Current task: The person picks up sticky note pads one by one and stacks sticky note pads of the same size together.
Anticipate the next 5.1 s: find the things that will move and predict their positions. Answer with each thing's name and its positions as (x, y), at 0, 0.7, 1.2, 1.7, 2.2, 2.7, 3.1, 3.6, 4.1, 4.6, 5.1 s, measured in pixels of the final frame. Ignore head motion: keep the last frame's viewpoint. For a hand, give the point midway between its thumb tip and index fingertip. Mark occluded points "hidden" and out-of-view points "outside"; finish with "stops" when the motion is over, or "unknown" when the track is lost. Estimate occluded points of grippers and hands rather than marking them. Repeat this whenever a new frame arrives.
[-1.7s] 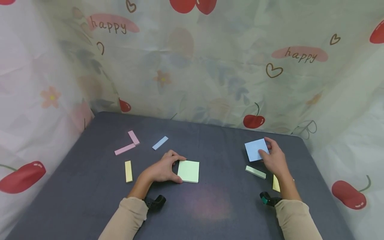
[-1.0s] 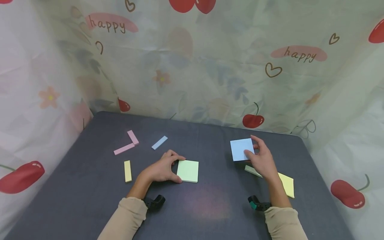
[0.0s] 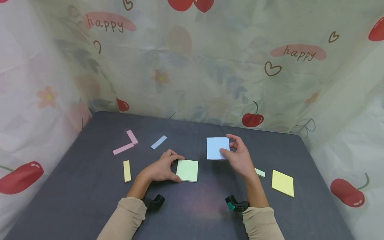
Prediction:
blue square sticky note pad: (218, 148) (210, 156) (205, 158) (201, 160) (196, 162) (193, 161) (195, 164) (192, 164) (192, 163) (191, 162) (189, 166)
left hand: (185, 168) (184, 167) (183, 165) (190, 158) (192, 160) (190, 159) (191, 161) (190, 156) (189, 157) (187, 160) (185, 166)
right hand: (223, 142) (214, 148) (209, 151) (206, 153) (201, 155) (199, 159) (201, 157) (200, 158) (199, 160) (198, 160) (195, 165)

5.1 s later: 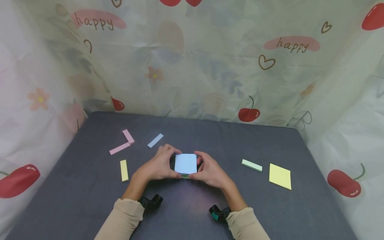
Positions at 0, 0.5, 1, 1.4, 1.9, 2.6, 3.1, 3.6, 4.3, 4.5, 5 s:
right hand: (192, 162) (191, 165) (191, 165) (191, 165) (191, 164) (199, 152) unknown

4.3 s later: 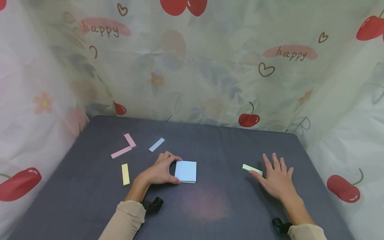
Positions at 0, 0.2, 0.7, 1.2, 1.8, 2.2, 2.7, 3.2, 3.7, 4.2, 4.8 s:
yellow square sticky note pad: (280, 180) (280, 180) (280, 180) (280, 180) (279, 181) (279, 183) (280, 183) (284, 179) (272, 172) (252, 168) (229, 162)
right hand: (255, 161) (261, 163) (269, 168) (270, 174) (270, 175) (271, 176) (276, 174) (279, 167) (269, 160) (251, 155) (230, 150)

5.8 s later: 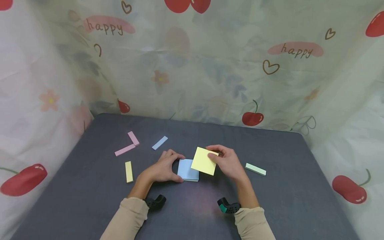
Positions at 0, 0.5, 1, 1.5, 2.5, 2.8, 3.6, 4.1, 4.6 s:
yellow square sticky note pad: (205, 161) (200, 164) (197, 166) (195, 166) (191, 165) (191, 164) (190, 163) (189, 165) (189, 166)
left hand: (185, 167) (185, 167) (186, 162) (191, 163) (188, 159) (187, 159) (186, 161) (185, 163) (185, 165)
right hand: (207, 151) (203, 153) (201, 154) (198, 155) (195, 158) (196, 156) (195, 161) (195, 163) (194, 165)

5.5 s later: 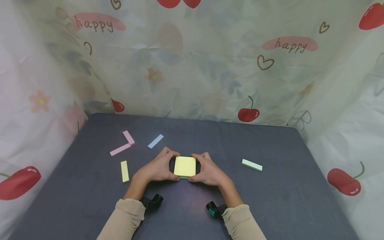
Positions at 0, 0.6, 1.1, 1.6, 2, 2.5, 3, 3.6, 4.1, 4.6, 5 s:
left hand: (181, 165) (181, 165) (180, 166) (180, 165) (182, 161) (188, 152) unknown
right hand: (190, 164) (190, 166) (189, 168) (190, 166) (190, 162) (202, 153) unknown

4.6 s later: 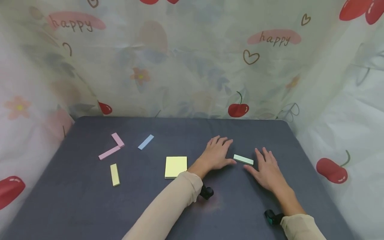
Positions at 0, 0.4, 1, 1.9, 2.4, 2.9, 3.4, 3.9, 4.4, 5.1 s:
narrow green sticky note pad: (244, 159) (244, 159) (243, 161) (236, 155) (229, 153) (219, 153) (216, 156) (214, 156) (211, 157) (214, 161)
left hand: (233, 149) (236, 154) (235, 157) (228, 153) (223, 151) (213, 151) (209, 155) (208, 153) (206, 158) (206, 160)
right hand: (248, 155) (249, 158) (249, 163) (243, 157) (236, 153) (225, 153) (221, 154) (219, 155) (218, 153) (219, 161)

